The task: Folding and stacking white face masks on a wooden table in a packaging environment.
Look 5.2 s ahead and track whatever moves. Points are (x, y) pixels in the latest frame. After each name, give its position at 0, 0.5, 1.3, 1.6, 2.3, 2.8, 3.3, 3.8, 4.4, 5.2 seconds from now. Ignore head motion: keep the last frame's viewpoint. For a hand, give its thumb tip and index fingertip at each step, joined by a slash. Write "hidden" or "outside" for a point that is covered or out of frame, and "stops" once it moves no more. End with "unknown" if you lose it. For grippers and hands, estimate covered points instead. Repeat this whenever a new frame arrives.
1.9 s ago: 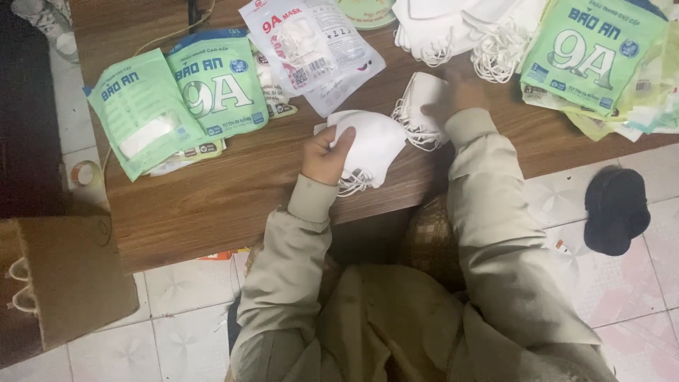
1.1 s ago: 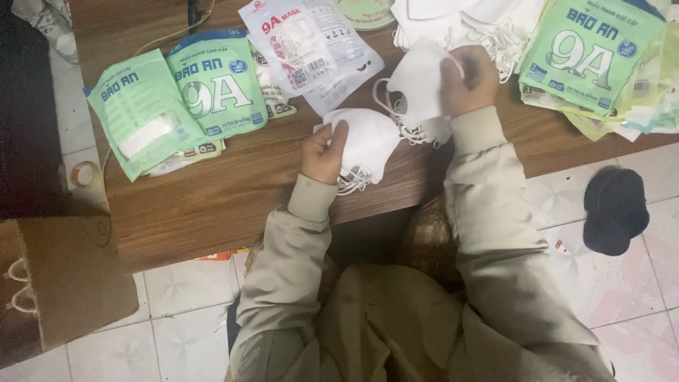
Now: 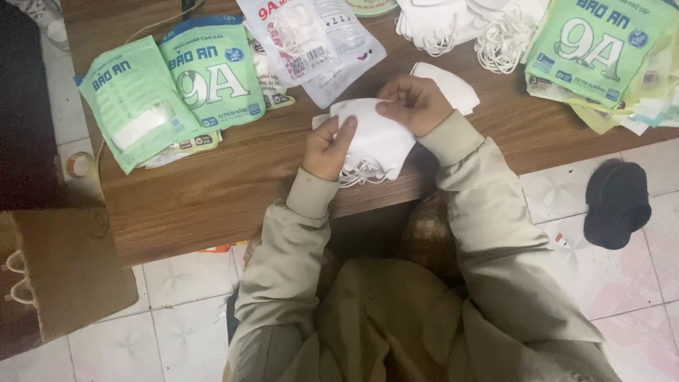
white face mask: (448, 85) (448, 85) (448, 85) (426, 96) (406, 115) (383, 119) (389, 123) hidden hidden hidden
white face mask: hidden hidden hidden hidden hidden (445, 83) (445, 83) (445, 83) (432, 92) (417, 119)
left hand: (354, 118)/(361, 118) (360, 121)/(363, 118) (354, 123)/(362, 117) (354, 123)/(361, 117) (347, 118)/(356, 115) (344, 114)/(355, 132) (349, 119)/(353, 110) (357, 123)/(361, 115) (357, 123)/(361, 115) (343, 116)/(351, 104)
right hand: (374, 106)/(377, 102) (371, 107)/(373, 104) (421, 104)/(443, 62) (443, 78)/(442, 70) (402, 87)/(403, 84) (378, 103)/(384, 100) (383, 88)/(382, 96) (422, 102)/(439, 69) (442, 73)/(438, 63) (388, 101)/(392, 98)

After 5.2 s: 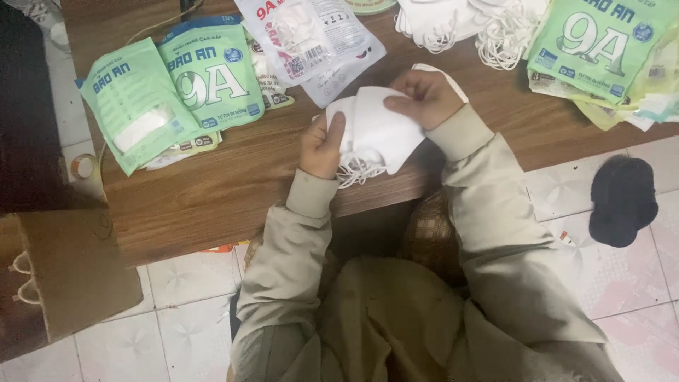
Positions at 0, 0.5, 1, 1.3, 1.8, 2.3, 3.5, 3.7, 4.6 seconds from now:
stack of white face masks: (354, 137) (369, 139) (367, 136) (367, 136) (366, 136) (365, 134) (366, 144) (366, 146) (353, 132)
white face mask: (386, 126) (371, 136) hidden hidden hidden hidden hidden hidden hidden
white face mask: hidden (426, 92) (426, 92) (426, 92) (421, 97) (423, 78) (380, 146) (380, 149) hidden
left hand: (340, 116)/(348, 104) (351, 116)/(359, 110) (347, 120)/(352, 110) (348, 120)/(353, 109) (347, 121)/(353, 109) (342, 121)/(337, 96) (345, 115)/(358, 114) (351, 119)/(360, 114) (314, 114)/(324, 120)
right hand: (385, 100)/(389, 97) (370, 111)/(373, 108) (413, 85)/(421, 82) (428, 107)/(437, 70) (444, 84)/(444, 59) (446, 51)/(447, 47) (378, 114)/(374, 104) (373, 117)/(369, 108) (379, 111)/(382, 104)

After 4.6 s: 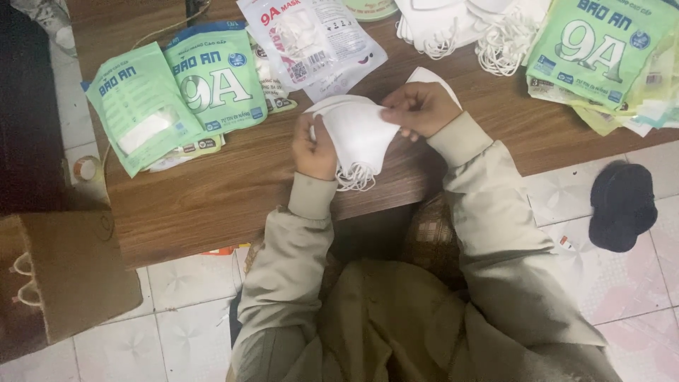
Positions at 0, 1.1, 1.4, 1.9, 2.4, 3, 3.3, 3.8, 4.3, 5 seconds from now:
stack of white face masks: (354, 136) (360, 151) (361, 151) (370, 143) (372, 148) (368, 151) (375, 155) (403, 154) (454, 120) (418, 105)
small stack of white face masks: hidden hidden hidden hidden hidden hidden hidden hidden (491, 76) (396, 144)
left hand: (316, 118)/(326, 124) (332, 123)/(338, 130) (335, 123)/(342, 131) (338, 118)/(349, 125) (354, 126)/(360, 128) (345, 134)/(347, 139) (344, 146)/(342, 145) (368, 140)/(362, 135) (416, 102)/(416, 107) (352, 135)/(357, 125)
right hand: (381, 116)/(384, 108) (354, 142)/(348, 113) (355, 140)/(356, 131) (375, 119)/(377, 115) (369, 121)/(371, 119) (412, 100)/(430, 76) (429, 109)/(444, 71) (476, 97)/(463, 73) (526, 55)/(522, 71) (409, 121)/(417, 125)

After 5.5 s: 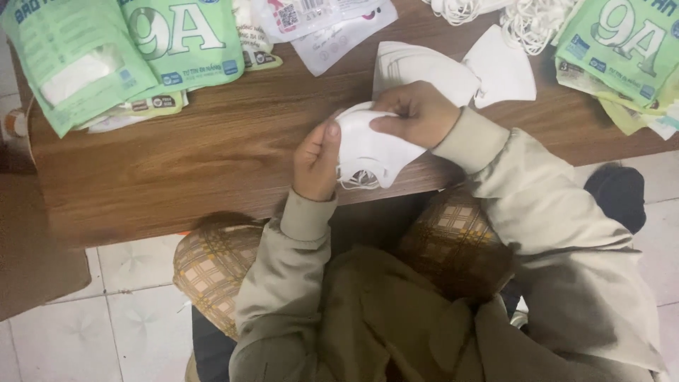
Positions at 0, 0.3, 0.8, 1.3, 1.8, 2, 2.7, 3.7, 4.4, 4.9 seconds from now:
stack of white face masks: (422, 72) (422, 72) (422, 72) (422, 72) (422, 72) (422, 72) (386, 98) (427, 72) (434, 74) (434, 74)
small stack of white face masks: (371, 145) (358, 147) (332, 130) (328, 134) (308, 135) (340, 149) (345, 154) (348, 155) (351, 157) (346, 152)
white face mask: (501, 69) (501, 69) (472, 63) (468, 64) (408, 65) (351, 154) (346, 163) hidden hidden hidden
white face mask: hidden hidden hidden hidden hidden hidden hidden hidden (433, 64) (424, 104)
left hand: (336, 124)/(345, 112) (323, 135)/(319, 119) (294, 134)/(292, 114) (301, 137)/(296, 121) (291, 133)/(294, 120) (311, 139)/(316, 129) stops
right hand: (370, 120)/(370, 118) (366, 115)/(367, 108) (483, 67)/(504, 41) (495, 60)/(496, 37) (448, 40)/(450, 27) (353, 122)/(356, 108) (383, 117)/(386, 52) (431, 67)/(450, 31) (435, 66)/(444, 40) (430, 69)/(433, 65)

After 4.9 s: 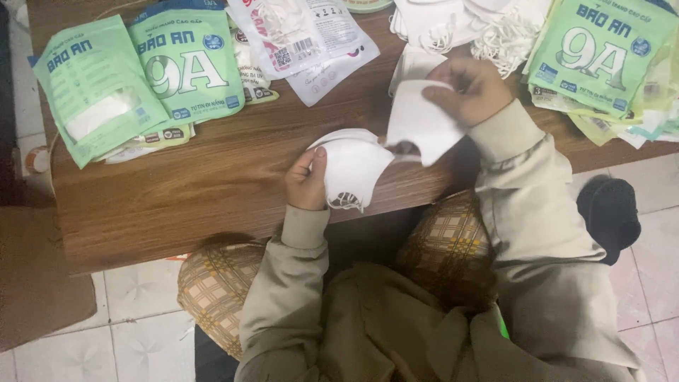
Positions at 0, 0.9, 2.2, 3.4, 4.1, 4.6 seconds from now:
small stack of white face masks: (351, 166) (363, 172) (368, 169) (364, 169) stops
white face mask: (422, 121) (371, 172) hidden hidden hidden hidden
white face mask: hidden hidden (426, 91) (426, 91) (425, 91) (415, 115)
left hand: (322, 151)/(327, 146) (337, 151)/(344, 149) stops
right hand: (426, 91)/(429, 88) (355, 151)/(359, 143) (430, 93)/(442, 59) (429, 95)/(447, 71) (430, 96)/(443, 91) (409, 108)/(412, 90)

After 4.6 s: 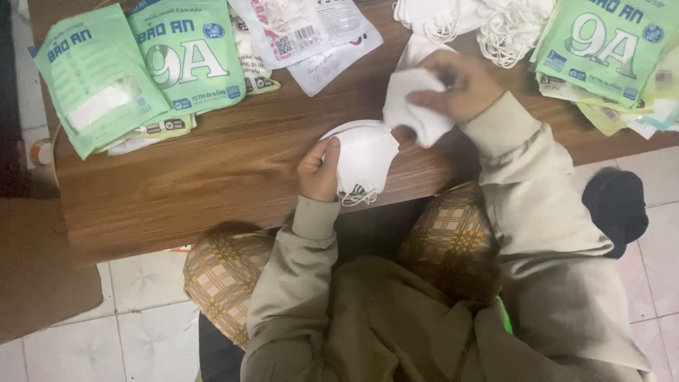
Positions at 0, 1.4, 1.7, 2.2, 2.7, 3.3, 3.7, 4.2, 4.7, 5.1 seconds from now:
white face mask: (416, 105) (373, 164) (374, 165) (376, 159) hidden hidden hidden hidden hidden hidden
white face mask: hidden hidden hidden hidden hidden (425, 83) (425, 81) (421, 78) (394, 125) (375, 158)
right hand: (410, 98)/(413, 79) (360, 144)/(361, 135) (359, 145)/(360, 136) (369, 118)/(370, 109) (425, 87)/(443, 50) (422, 87)/(440, 47) (434, 81)/(444, 73) (434, 61)/(437, 42) (391, 104)/(389, 89) (362, 139)/(360, 125)

